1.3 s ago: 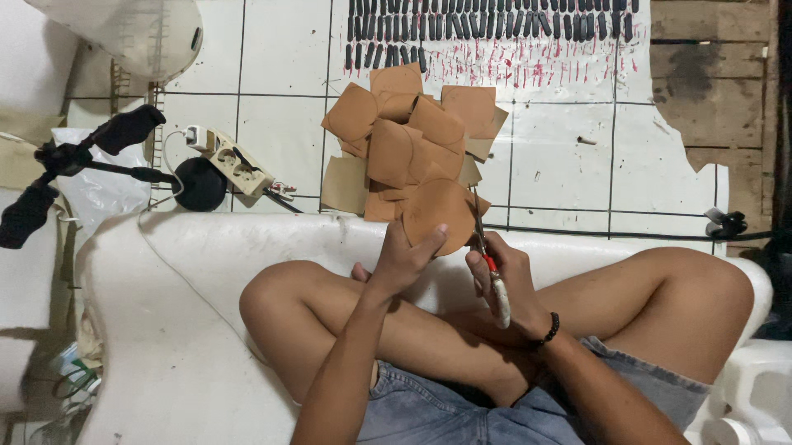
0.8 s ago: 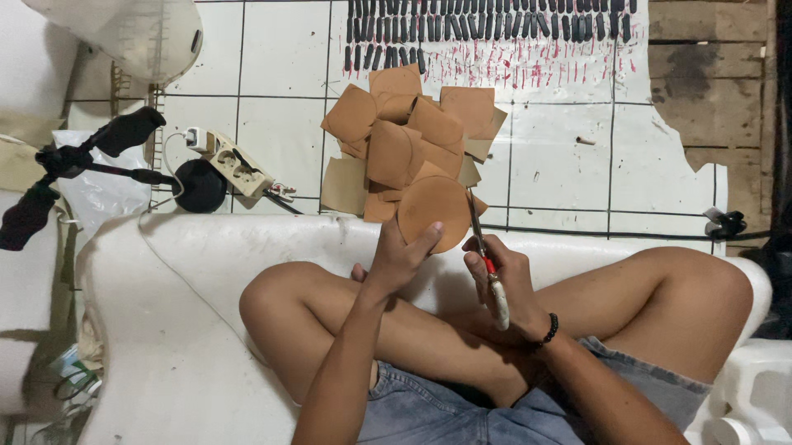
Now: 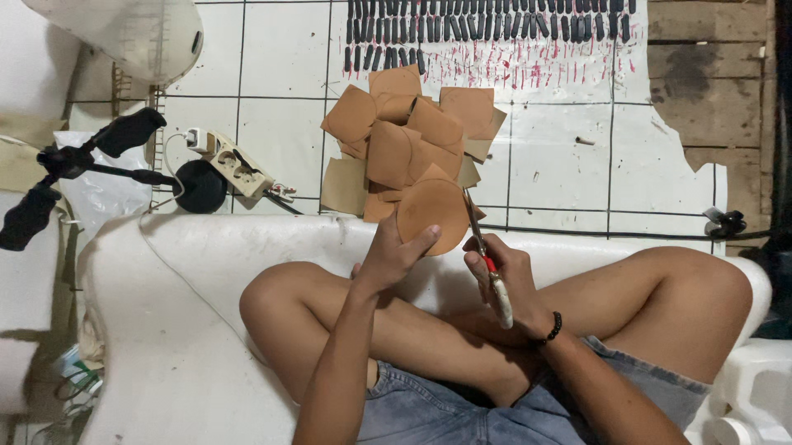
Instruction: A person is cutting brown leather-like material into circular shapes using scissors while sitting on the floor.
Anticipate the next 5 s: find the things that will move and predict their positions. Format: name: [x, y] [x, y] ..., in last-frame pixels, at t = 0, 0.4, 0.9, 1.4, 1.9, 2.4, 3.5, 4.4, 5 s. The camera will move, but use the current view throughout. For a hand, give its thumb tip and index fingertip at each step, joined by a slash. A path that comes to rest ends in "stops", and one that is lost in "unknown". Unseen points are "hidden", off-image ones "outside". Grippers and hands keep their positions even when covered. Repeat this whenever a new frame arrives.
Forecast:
left hand: [443, 222]/[431, 224] [432, 215]/[422, 217] [439, 219]/[434, 209] [437, 216]/[433, 202] [432, 215]/[422, 202] [442, 213]/[439, 223] [428, 213]/[418, 218] [444, 220]/[438, 240] [447, 222]/[440, 240]

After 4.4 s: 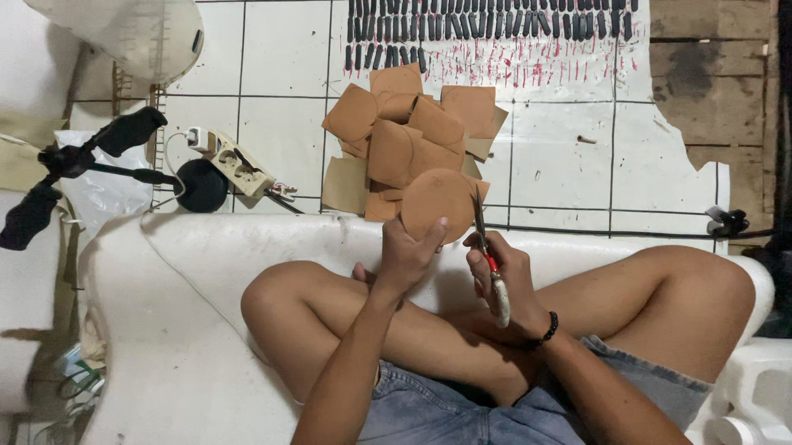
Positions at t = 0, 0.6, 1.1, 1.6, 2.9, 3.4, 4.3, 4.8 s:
left hand: [445, 220]/[440, 239] [448, 221]/[442, 240] [445, 221]/[437, 236] [437, 217]/[429, 228] [447, 216]/[433, 224] [443, 214]/[432, 216] [444, 213]/[432, 213] [444, 217]/[436, 202]

